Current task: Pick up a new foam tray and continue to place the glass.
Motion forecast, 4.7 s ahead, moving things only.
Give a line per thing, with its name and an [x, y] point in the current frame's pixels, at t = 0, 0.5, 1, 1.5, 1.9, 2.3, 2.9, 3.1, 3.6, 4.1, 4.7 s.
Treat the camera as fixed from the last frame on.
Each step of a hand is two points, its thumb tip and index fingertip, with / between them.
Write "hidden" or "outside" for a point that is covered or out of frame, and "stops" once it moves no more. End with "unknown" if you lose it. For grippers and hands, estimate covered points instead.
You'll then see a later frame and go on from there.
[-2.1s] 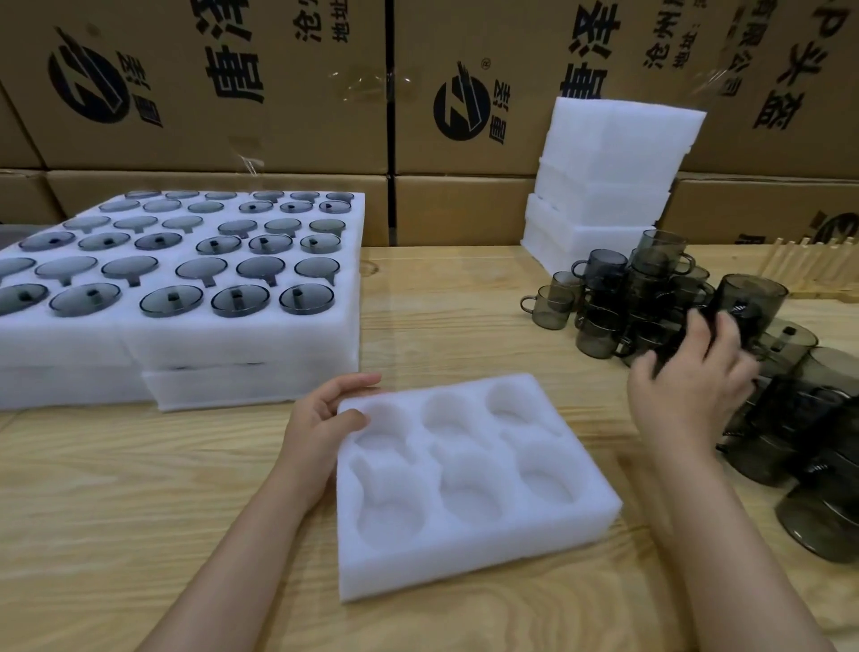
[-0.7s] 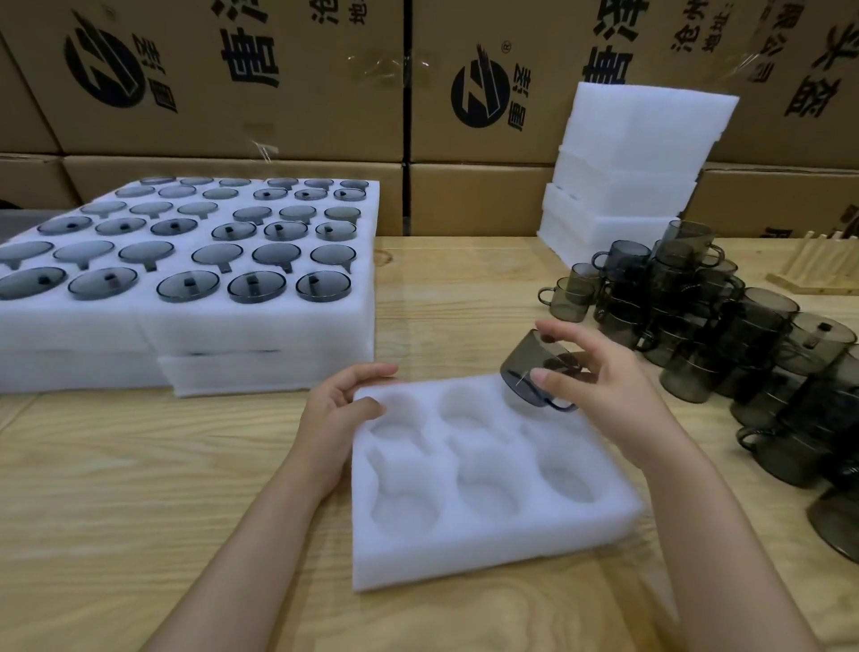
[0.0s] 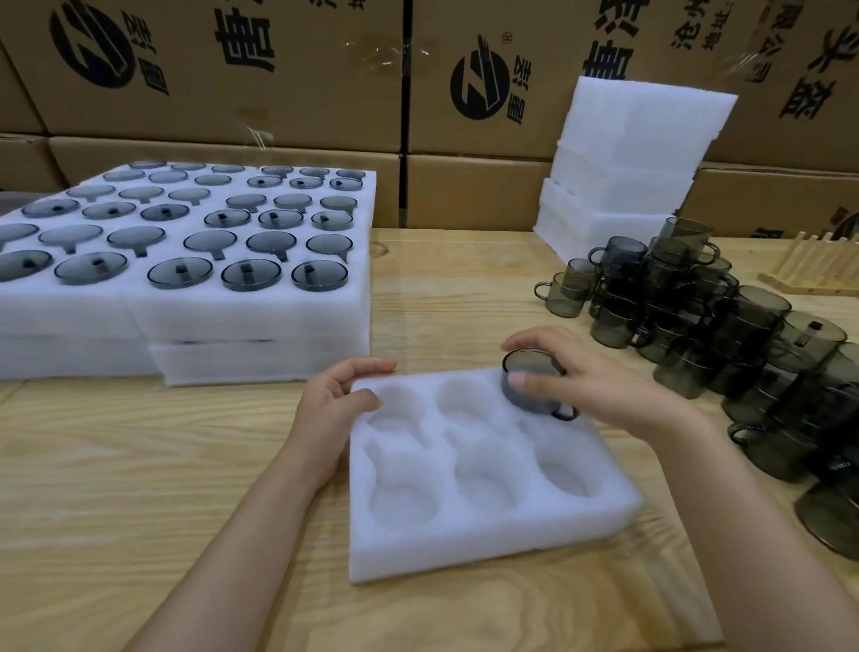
smoky glass cup with handle: [741, 331] [741, 331] [741, 331] [741, 331] [740, 323] [722, 316] [467, 363] [433, 354] [445, 359] [448, 362] [479, 379]
left hand: [380, 406]/[397, 369] [372, 413]/[396, 377] [378, 408]/[397, 374] [379, 394]/[391, 368] [379, 393]/[391, 369] [379, 394]/[391, 367] [389, 372]/[393, 334] [404, 359]/[399, 350] [449, 398]/[429, 376] [462, 421]/[432, 341] [395, 393]/[426, 356]
right hand: [504, 376]/[497, 345] [499, 375]/[481, 380] [474, 390]/[460, 353] [704, 343]/[735, 319] [718, 334]/[746, 321] [717, 316]/[723, 306] [484, 369]/[483, 361] [455, 358]/[450, 347] [429, 363]/[441, 316] [435, 354]/[448, 309] [460, 380]/[454, 339]

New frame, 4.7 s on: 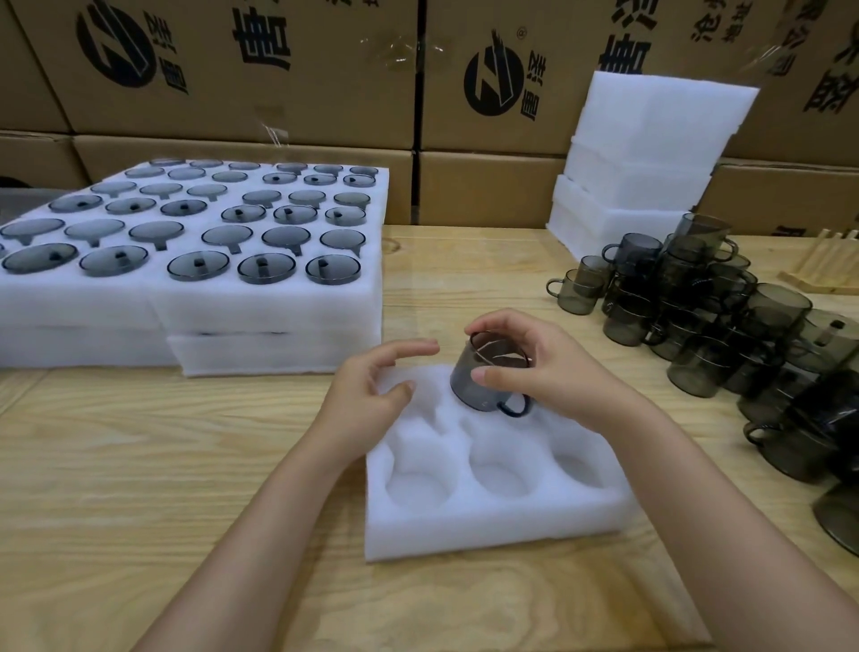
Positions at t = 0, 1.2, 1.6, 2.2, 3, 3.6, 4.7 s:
smoky glass cup with handle: [577, 293] [577, 293] [574, 288] [560, 288] [450, 298] [414, 358] [413, 385]
left hand: [406, 386]/[437, 350] [405, 393]/[433, 362] [389, 392]/[408, 352] [399, 385]/[409, 355] [396, 350]/[382, 313] [411, 395]/[396, 335] [403, 378]/[405, 357]
right hand: [471, 374]/[465, 333] [433, 362]/[433, 354] [575, 290]/[578, 284] [554, 296]/[554, 299] [451, 286]/[478, 297] [413, 350]/[410, 299] [391, 352]/[384, 353]

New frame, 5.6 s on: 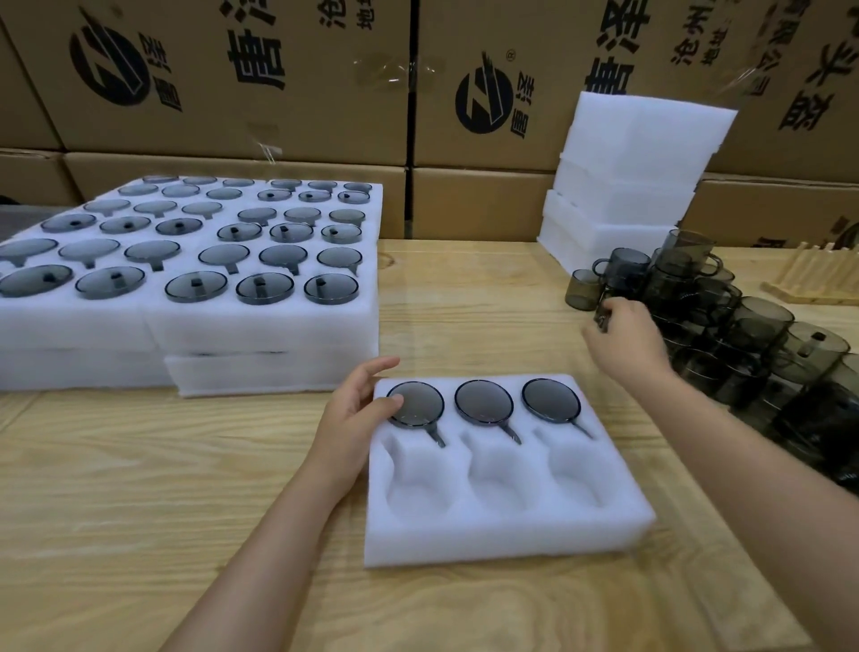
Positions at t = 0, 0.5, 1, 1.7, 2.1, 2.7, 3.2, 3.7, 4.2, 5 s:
white six-slot foam tray: [501, 467] [501, 467] [502, 472] [506, 478] [506, 478] [506, 466] [504, 464] [492, 466] [479, 452] [483, 443]
smoky glass cup with handle: [608, 320] [604, 347] [556, 300] [424, 375] [447, 414] [421, 474] [414, 469] [409, 457] [404, 447] [404, 447]
smoky glass cup with handle: [691, 388] [691, 388] [691, 388] [691, 388] [691, 388] [691, 388] [691, 388] [691, 388] [691, 388] [653, 381]
left hand: [401, 404]/[405, 363] [399, 402]/[405, 365] [403, 391]/[404, 361] [434, 411]/[408, 342] [416, 400]/[412, 348] [390, 391]/[406, 381] [379, 388]/[409, 387] [414, 405]/[431, 375] [392, 378]/[388, 356] [387, 396]/[395, 370]
right hand: [594, 321]/[603, 306] [608, 339]/[610, 333] [557, 293]/[559, 296] [384, 375]/[416, 315] [425, 397]/[418, 365] [389, 498]/[380, 432] [376, 491]/[376, 460] [365, 438]/[355, 384] [411, 369]/[388, 347] [639, 387]/[650, 372]

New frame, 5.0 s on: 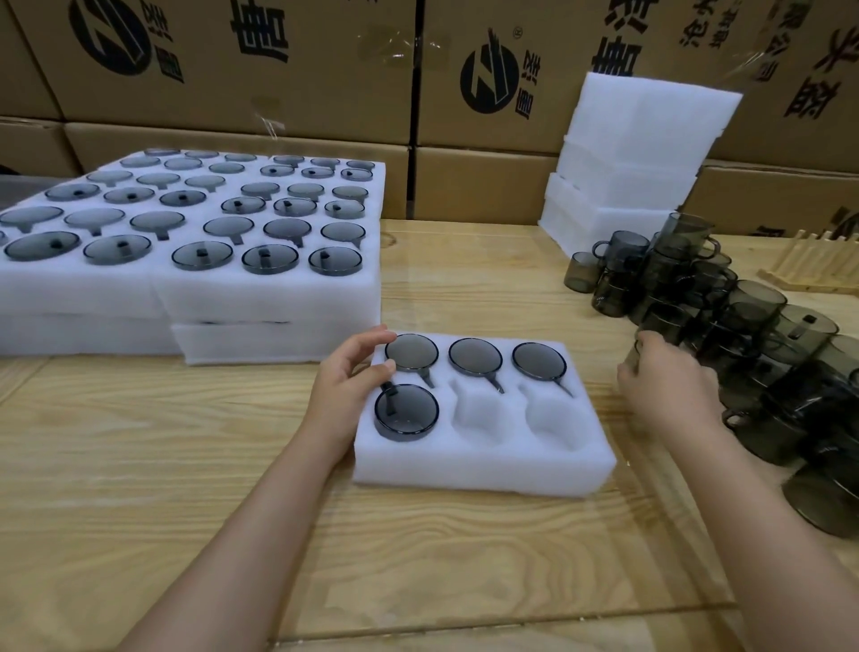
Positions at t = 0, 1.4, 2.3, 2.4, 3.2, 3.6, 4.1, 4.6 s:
smoky glass cup with handle: [647, 358] [499, 383] [478, 418] [476, 418] [485, 416] stops
smoky glass cup with handle: [663, 321] [663, 321] [663, 321] [663, 321] [659, 320] [645, 339] [615, 364] [497, 336]
left hand: [388, 367]/[397, 341] [457, 368]/[469, 351] [471, 395]/[488, 355] [468, 384]/[500, 344] [379, 354]/[400, 337] [378, 352]/[400, 336] [371, 338]/[390, 326] [509, 378]/[502, 304]
right hand: [633, 364]/[644, 350] [486, 387]/[493, 338] [471, 380]/[465, 331] [467, 378]/[467, 331] [625, 330]/[652, 307] [635, 348]/[648, 329] [604, 353]/[607, 359] [487, 342]/[502, 316]

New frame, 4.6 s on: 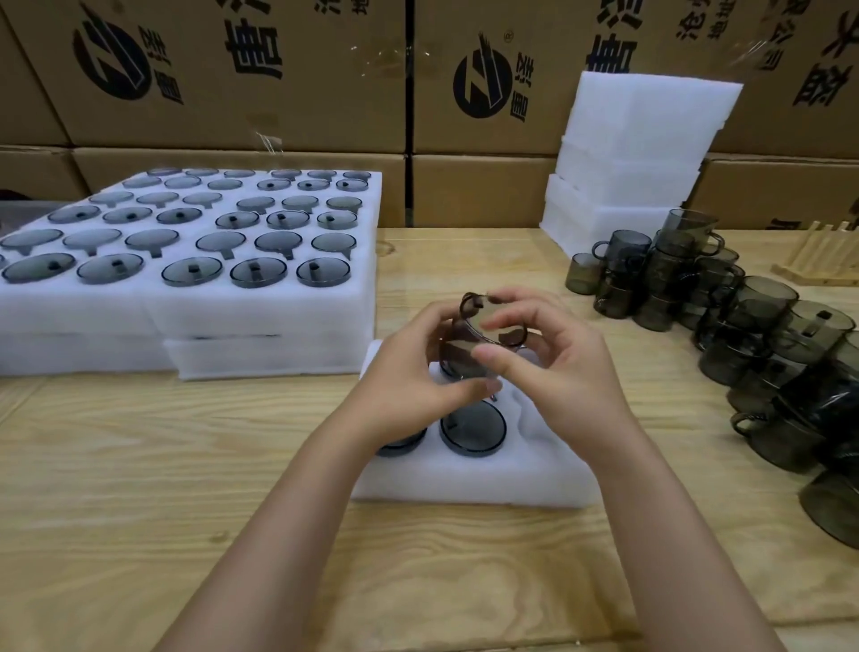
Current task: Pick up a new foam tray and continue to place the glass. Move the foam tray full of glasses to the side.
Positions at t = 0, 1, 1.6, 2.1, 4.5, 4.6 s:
white six-slot foam tray: [476, 428] [476, 428] [476, 428] [470, 422] hidden [436, 225]
smoky glass cup with handle: [478, 344] [549, 417] [539, 428] [471, 218] stops
left hand: [497, 386]/[488, 311] [493, 385]/[532, 360] [512, 406]/[513, 418] [438, 410]/[427, 345] unknown
right hand: [471, 350]/[483, 323] [521, 415]/[523, 383] [528, 380]/[506, 350] [536, 408]/[524, 354] unknown

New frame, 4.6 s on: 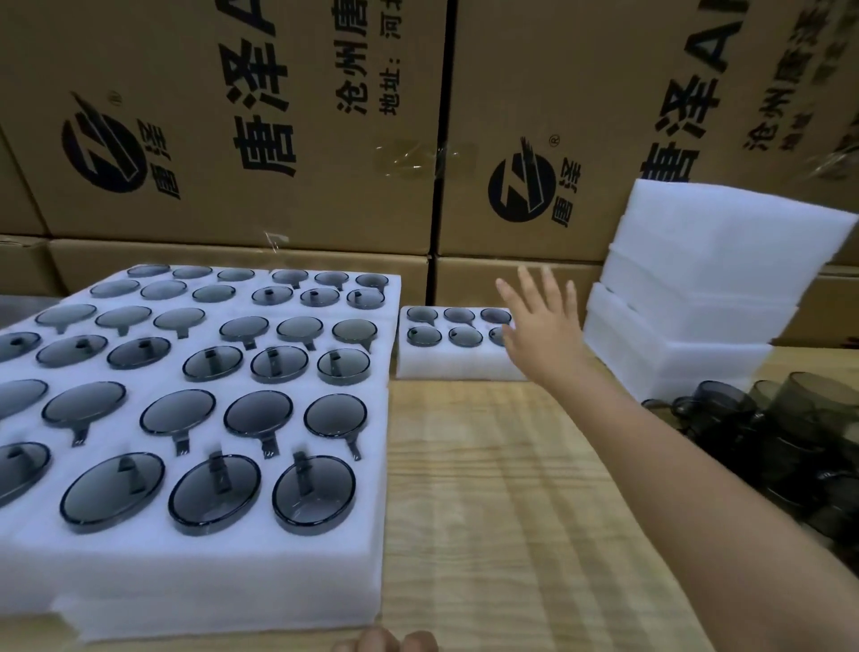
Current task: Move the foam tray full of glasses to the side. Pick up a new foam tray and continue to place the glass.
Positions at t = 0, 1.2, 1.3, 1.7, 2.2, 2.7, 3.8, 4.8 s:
white six-slot foam tray: [732, 229] [694, 190] [688, 184] outside outside outside outside outside
smoky glass cup with handle: [809, 403] [809, 403] [809, 403] [809, 403] [809, 403] [809, 405] [679, 585] outside

